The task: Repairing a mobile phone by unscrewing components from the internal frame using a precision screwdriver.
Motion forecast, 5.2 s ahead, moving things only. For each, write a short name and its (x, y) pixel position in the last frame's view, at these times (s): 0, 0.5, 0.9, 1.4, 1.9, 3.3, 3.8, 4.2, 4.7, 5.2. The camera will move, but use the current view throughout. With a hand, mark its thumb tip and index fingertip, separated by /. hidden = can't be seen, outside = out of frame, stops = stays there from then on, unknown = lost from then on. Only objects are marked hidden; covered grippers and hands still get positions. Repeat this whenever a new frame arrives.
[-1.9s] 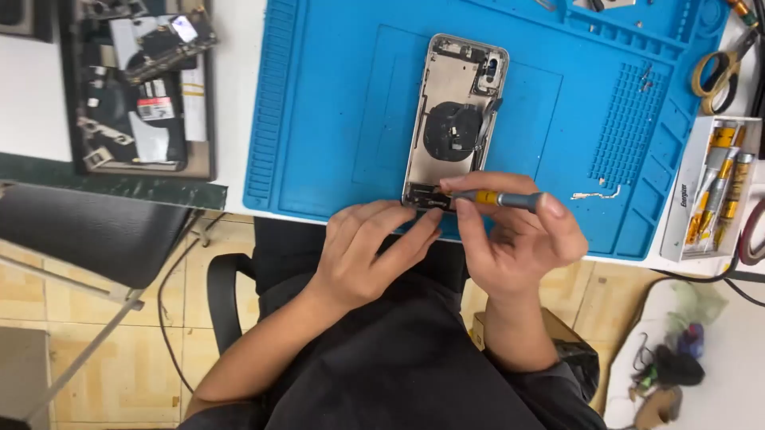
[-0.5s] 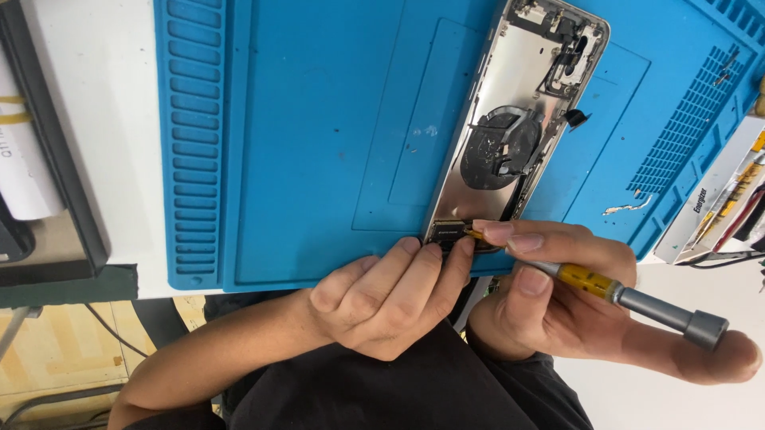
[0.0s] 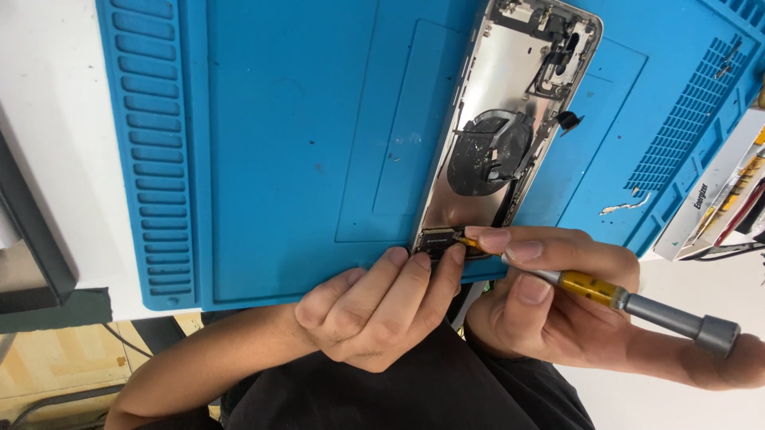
precision screwdriver with yellow tape: (591, 288) (587, 296) (591, 297) (596, 292) (606, 253) (636, 285) (619, 277) (605, 270) (587, 300) (581, 310)
opened silver phone frame: (502, 131) (504, 134) (506, 134) (507, 136) (514, 137) (533, 156) (525, 156) (516, 154) (519, 151) (516, 140)
left hand: (451, 265)/(457, 254) (457, 266)/(460, 256) (446, 275)/(458, 255) (453, 262)/(457, 260) (445, 276)/(454, 266) (471, 312)/(473, 269) (461, 300)/(462, 274) (452, 304)/(454, 273) (465, 287)/(460, 271) (460, 279)/(469, 256)
right hand: (544, 270)/(530, 258) (534, 278)/(530, 259) (536, 280)/(536, 258) (532, 282)/(526, 254) (545, 242)/(751, 284) (569, 258)/outside (561, 266)/outside (544, 253)/outside (540, 293)/(533, 260) (522, 294)/(520, 266)

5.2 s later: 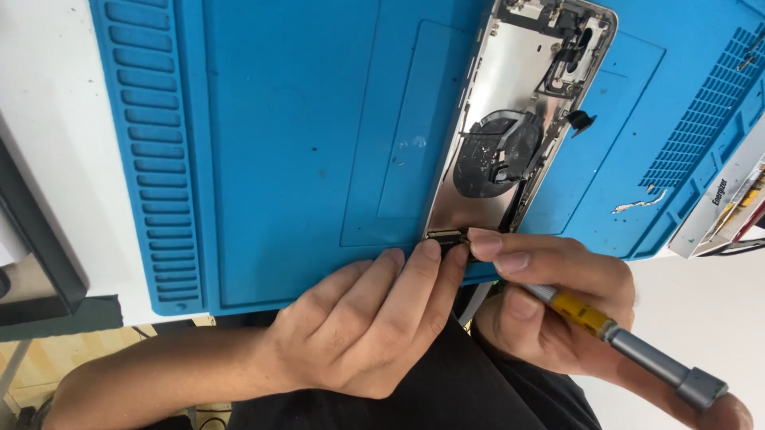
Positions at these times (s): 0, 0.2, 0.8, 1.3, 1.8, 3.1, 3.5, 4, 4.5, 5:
precision screwdriver with yellow tape: (580, 312) (594, 300) (591, 310) (587, 305) (569, 306) (631, 308) (617, 305) (587, 338) (569, 347) (628, 392)
opened silver phone frame: (512, 131) (509, 127) (513, 125) (508, 124) (507, 123) (492, 133) (500, 144) (504, 138) (492, 202) (550, 154)
left hand: (452, 279)/(462, 255) (443, 278)/(461, 249) (443, 285)/(463, 249) (449, 278)/(456, 248) (445, 281)/(461, 247) (467, 257)/(421, 260) (475, 258)/(439, 256) (482, 247)/(421, 263) (502, 317)/(508, 352) (459, 302)/(576, 296)
right hand: (518, 294)/(517, 264) (513, 282)/(506, 259) (507, 285)/(495, 259) (495, 274)/(502, 254) (490, 292)/(534, 243) (636, 311)/(627, 249) (601, 304)/(633, 261) (514, 312)/(532, 275) outside/(621, 300) outside

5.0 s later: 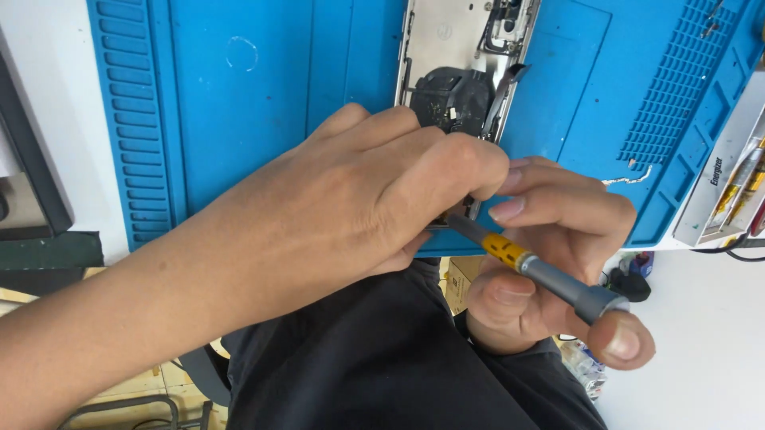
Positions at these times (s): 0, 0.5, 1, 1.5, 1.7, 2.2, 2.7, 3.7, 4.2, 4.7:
precision screwdriver with yellow tape: (504, 250) (496, 239) (505, 247) (511, 254) (509, 255) (518, 259) (528, 257) (561, 276) (440, 259) (464, 265)
opened silver phone frame: (459, 93) (446, 87) (432, 94) (417, 102) (416, 107) (407, 114) (401, 111) (402, 102) (406, 103) (414, 102)
left hand: (412, 238)/(479, 196) (430, 190)/(444, 203) (436, 201)/(448, 205) (407, 194)/(445, 180) (419, 195)/(455, 177) (419, 204)/(449, 191) (423, 200)/(447, 190) (436, 184)/(450, 176) (459, 203)/(446, 192) (476, 214)/(452, 173)
right hand: (512, 299)/(592, 334) (477, 252)/(559, 282) (468, 238)/(617, 330) (472, 232)/(639, 346) (464, 234)/(632, 342) (455, 213)/(676, 356) (458, 233)/(648, 321) (486, 238)/(556, 257) (397, 192)/(437, 231) (438, 235)/(469, 262)

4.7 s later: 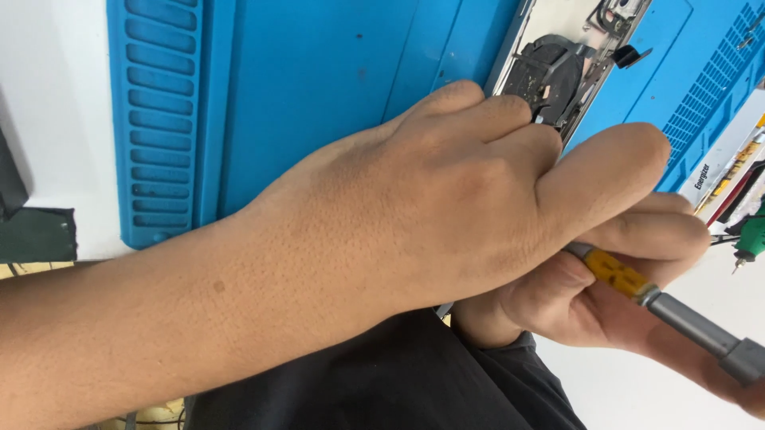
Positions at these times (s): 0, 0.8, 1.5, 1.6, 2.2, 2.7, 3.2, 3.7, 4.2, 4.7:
precision screwdriver with yellow tape: (617, 274) (615, 280) (620, 278) (619, 269) (629, 258) outside outside (731, 234) (736, 251) (726, 219)
opened silver phone frame: (555, 67) (554, 72) (559, 65) (562, 59) (557, 62) (651, 31) (637, 20) (641, 24) (587, 26) (619, 21)
left hand: (594, 209)/(625, 164) (607, 215)/(616, 173) (592, 186)/(626, 165) (583, 181)/(633, 148) (570, 157)/(620, 146) (587, 184)/(630, 183) (604, 157)/(670, 149) (619, 172)/(659, 171) (601, 196)/(582, 211) (618, 188)/(628, 182)
right hand: (602, 238)/(600, 266) (575, 271)/(599, 237) (568, 224)/(585, 248) (560, 200)/(537, 193) (571, 242)/(685, 269) (738, 268)/outside (730, 245)/outside (670, 247)/outside (663, 252)/outside (683, 210)/(644, 194)

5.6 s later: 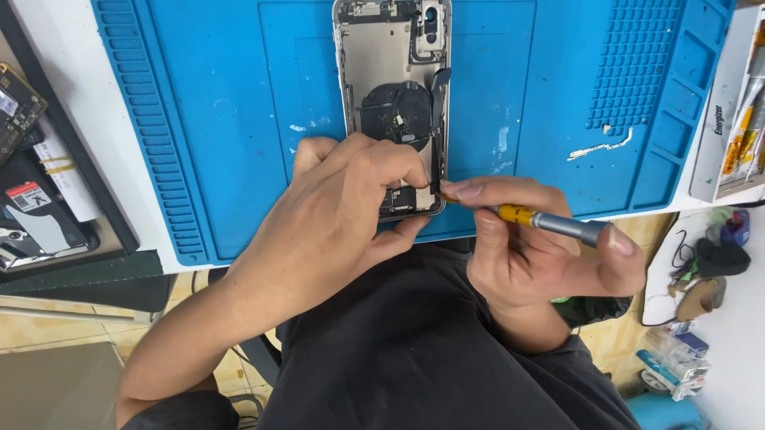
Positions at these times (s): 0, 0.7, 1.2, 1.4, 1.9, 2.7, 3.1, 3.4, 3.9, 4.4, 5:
precision screwdriver with yellow tape: (516, 215) (497, 239) (513, 255) outside (724, 153) (689, 124) (722, 122) (692, 136) (659, 133) (537, 248) (413, 208)
opened silver phone frame: (393, 105) (408, 114) (452, 133) (459, 145) (461, 156) (457, 138) (452, 140) (452, 141) (451, 167) (412, 140) (362, 98)
tiny metal bracket: (606, 129) (606, 129) (606, 129) (606, 129) (606, 129) (606, 129) (606, 129) (603, 132) (540, 173) (466, 221) hidden
left hand: (421, 211)/(413, 176) (407, 208)/(413, 200) (444, 238)/(454, 221) (443, 243)/(450, 228) (447, 251)/(444, 238) (452, 237)/(445, 225) (446, 239)/(434, 225) (446, 238)/(436, 225) (446, 265)/(430, 246) (415, 242)/(388, 216) (350, 204)/(350, 171)
right hand: (491, 215)/(599, 241) (468, 219)/(541, 296) (511, 279)/(504, 226) outside (677, 171)/(674, 148) (666, 148)/(654, 132) (672, 140)/(675, 128) (651, 160)/(654, 127) (628, 150)/(641, 113) (481, 239)/(492, 235) (404, 181)/(401, 182)

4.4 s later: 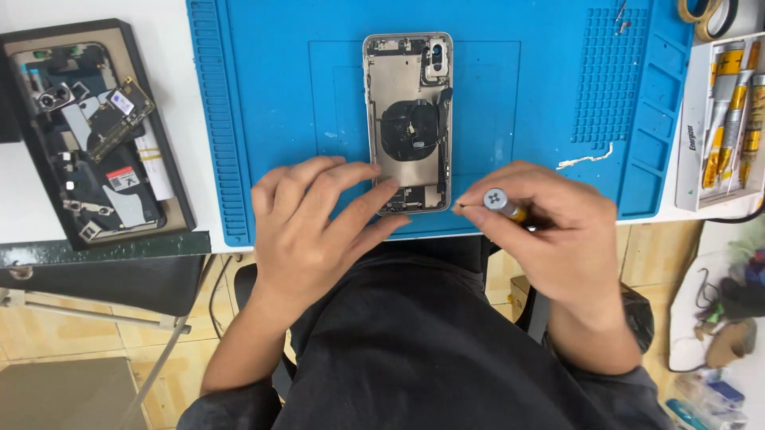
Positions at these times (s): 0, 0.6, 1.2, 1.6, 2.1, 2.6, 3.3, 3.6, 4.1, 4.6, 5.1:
precision screwdriver with yellow tape: (512, 211) (411, 185) (401, 195) (415, 207) (435, 221) (424, 219) (429, 217) (434, 214) (442, 209) (446, 209) (506, 259)
opened silver phone frame: (409, 123) (371, 92) (381, 97) (394, 97) (407, 109) stops
left hand: (411, 209)/(389, 183) (359, 171)/(360, 150) (367, 176)/(362, 148) (379, 162)/(381, 153) (406, 186)/(393, 156) (393, 183)/(381, 153) (394, 197)/(381, 164) (397, 193)/(380, 166) (400, 186)/(384, 160) (405, 176)/(388, 160) (412, 206)/(410, 174)
right hand: (466, 207)/(474, 201) (404, 164)/(402, 165) (397, 176)/(396, 164) (406, 192)/(404, 172) (448, 201)/(419, 183) (429, 200)/(404, 178) (433, 193)/(402, 183) (444, 191)/(407, 181) (443, 191)/(411, 180) (450, 184)/(410, 179) (475, 240)/(471, 212)

